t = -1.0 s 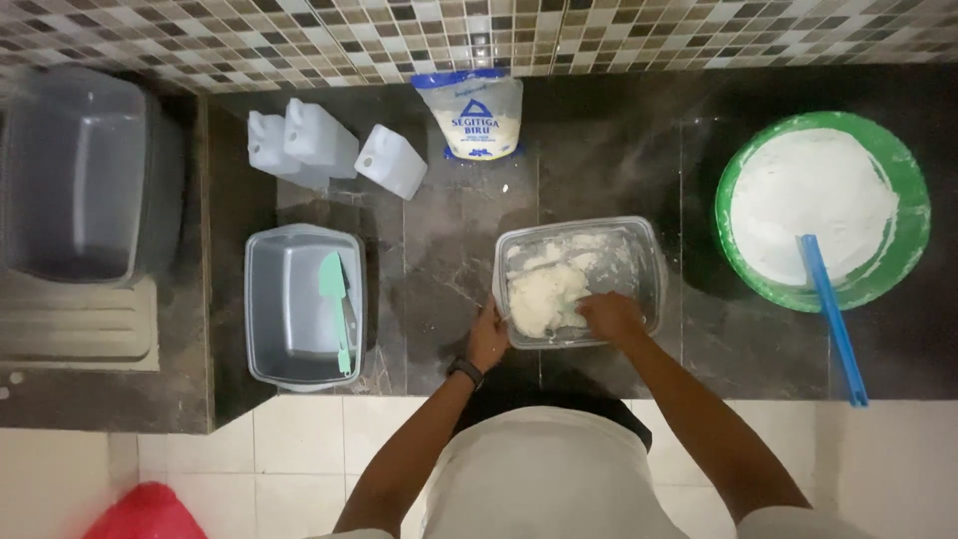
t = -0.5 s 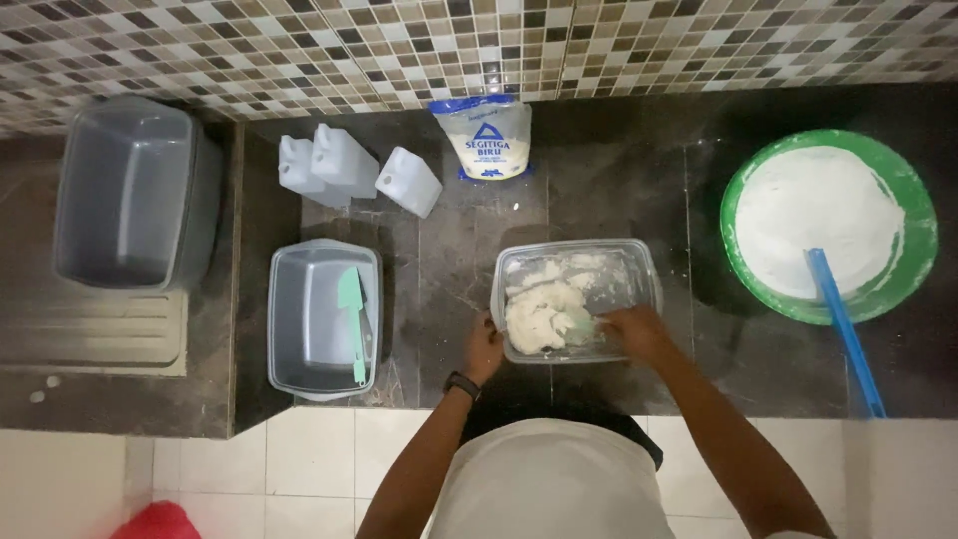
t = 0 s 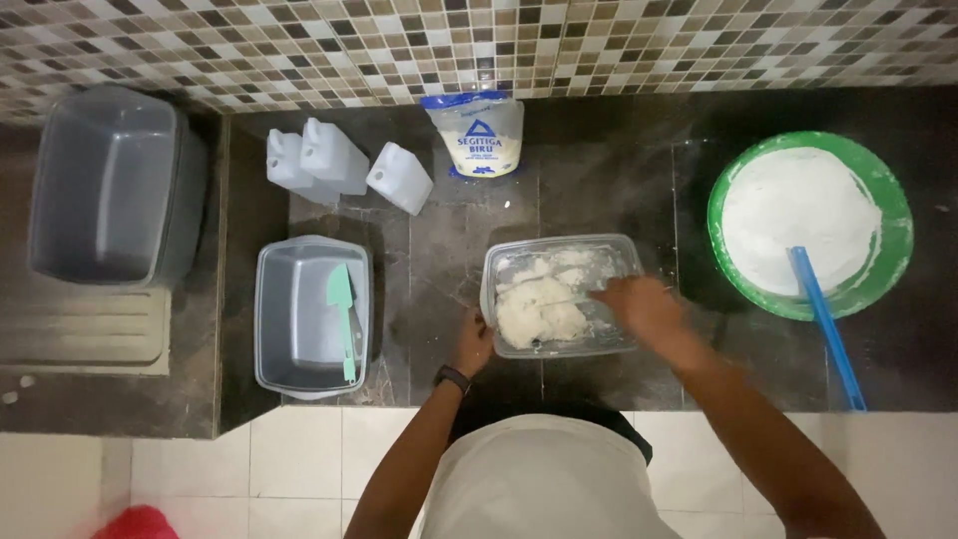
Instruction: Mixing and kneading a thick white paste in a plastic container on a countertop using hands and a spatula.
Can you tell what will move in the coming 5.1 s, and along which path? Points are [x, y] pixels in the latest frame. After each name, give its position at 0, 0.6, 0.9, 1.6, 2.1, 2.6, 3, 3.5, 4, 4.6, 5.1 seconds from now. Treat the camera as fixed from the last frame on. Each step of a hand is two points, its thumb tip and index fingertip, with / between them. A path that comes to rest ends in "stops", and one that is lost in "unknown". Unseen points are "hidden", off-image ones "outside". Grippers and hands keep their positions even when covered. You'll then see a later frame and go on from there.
paste-smeared mint green spatula: [587, 299] [521, 318] [569, 296] [567, 298] [547, 304] [571, 305] [613, 303] [588, 337] [542, 292] [593, 339] [593, 323]
left hand: [492, 323]/[486, 311] [492, 323]/[484, 305] [493, 323]/[491, 324] [491, 319]/[493, 318] [493, 318]/[494, 320] [497, 315]/[497, 311] [495, 317]/[495, 318] [495, 320]/[500, 324] [497, 323]/[492, 316] [498, 323]/[498, 328] [499, 326]/[494, 325]
right hand: [616, 303]/[599, 301] [545, 321]/[538, 317] [591, 304]/[575, 296] [599, 310]/[583, 304] [531, 320]/[532, 324] [606, 321]/[588, 304] [645, 312]/[638, 304] [613, 369]/[609, 350] [552, 302]/[557, 296] [615, 352]/[619, 358] [605, 346]/[611, 350]

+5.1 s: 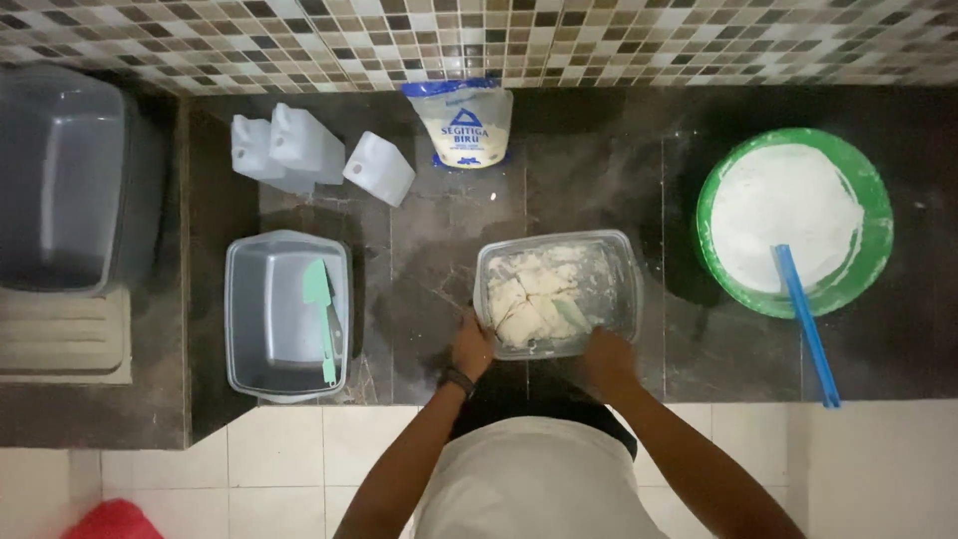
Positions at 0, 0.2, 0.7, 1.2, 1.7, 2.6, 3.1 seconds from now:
clear rectangular plastic container: [557, 293] [556, 292] [555, 288] [556, 290] [555, 293] [554, 290] [565, 312]
paste-smeared mint green spatula: [582, 325] [578, 315] [568, 307] [599, 307] [548, 291] [520, 309] [573, 349]
right hand: [593, 349]/[600, 352] [583, 334]/[590, 328] [572, 320]/[572, 313] [614, 321]/[614, 331] [560, 305]/[561, 318] [536, 333]/[541, 341] [594, 347]/[602, 359]

